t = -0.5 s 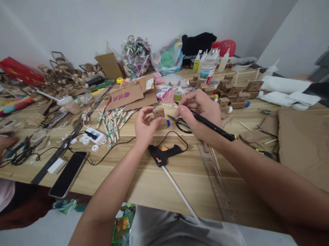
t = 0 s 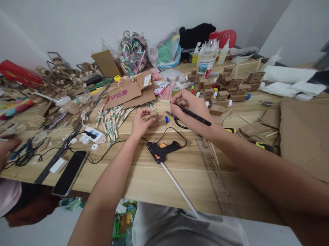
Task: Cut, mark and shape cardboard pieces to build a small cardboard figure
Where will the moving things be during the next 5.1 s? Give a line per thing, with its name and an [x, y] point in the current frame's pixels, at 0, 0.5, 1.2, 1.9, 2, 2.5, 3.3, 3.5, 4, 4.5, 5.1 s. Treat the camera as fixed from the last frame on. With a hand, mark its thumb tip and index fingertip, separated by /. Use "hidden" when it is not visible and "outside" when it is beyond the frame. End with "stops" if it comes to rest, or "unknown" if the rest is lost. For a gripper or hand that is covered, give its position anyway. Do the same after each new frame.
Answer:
small cardboard head piece: [153, 115] [154, 115] [127, 112] [126, 111] [126, 112] [152, 112] [146, 110] stops
black marker pen: [192, 115] [192, 115] [196, 129] [184, 139] stops
black hot glue gun: [161, 151] [161, 151] [161, 151] [161, 151] [159, 152] [175, 123] [168, 118] [166, 114] [163, 114] [159, 113] [158, 112]
left hand: [154, 119]/[147, 113] [156, 120]/[150, 112] [120, 99]/[124, 114] [118, 102]/[123, 110] [118, 102]/[123, 110] [152, 116]/[149, 109] [148, 111]/[145, 109] [146, 108]/[143, 109] stops
right hand: [172, 108]/[172, 106] [172, 108]/[170, 106] [186, 120]/[189, 120] [174, 148]/[166, 149] [170, 147]/[161, 147] [168, 132]/[175, 134] [161, 114]/[168, 125] [160, 112]/[165, 123] [158, 111]/[162, 121] [152, 112]/[159, 119] [151, 111]/[160, 119]

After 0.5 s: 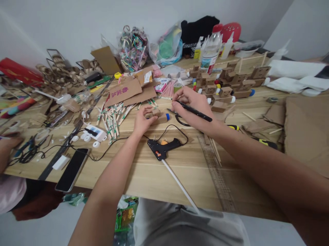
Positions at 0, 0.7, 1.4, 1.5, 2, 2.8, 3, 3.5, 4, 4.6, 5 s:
small cardboard head piece: [155, 112] [128, 109] [127, 109] [127, 109] [153, 109] [147, 108] [147, 106] [146, 107] stops
black marker pen: [194, 111] [197, 126] [186, 136] stops
black hot glue gun: [162, 148] [162, 148] [162, 148] [160, 149] [177, 120] [169, 115] [167, 111] [164, 111] [160, 110] stops
left hand: [157, 117]/[152, 109] [120, 96]/[125, 112] [119, 99]/[124, 107] [118, 99]/[124, 107] [153, 114]/[150, 107] [149, 108]/[146, 106] [147, 105]/[145, 106] [145, 104]/[143, 108] [146, 105]/[143, 109] stops
right hand: [173, 105]/[171, 103] [188, 118]/[191, 117] [176, 146]/[167, 146] [172, 145]/[162, 144] [170, 129]/[177, 131] [162, 111]/[169, 122] [162, 109]/[167, 120] [159, 108]/[163, 118] [153, 109]/[161, 117] stops

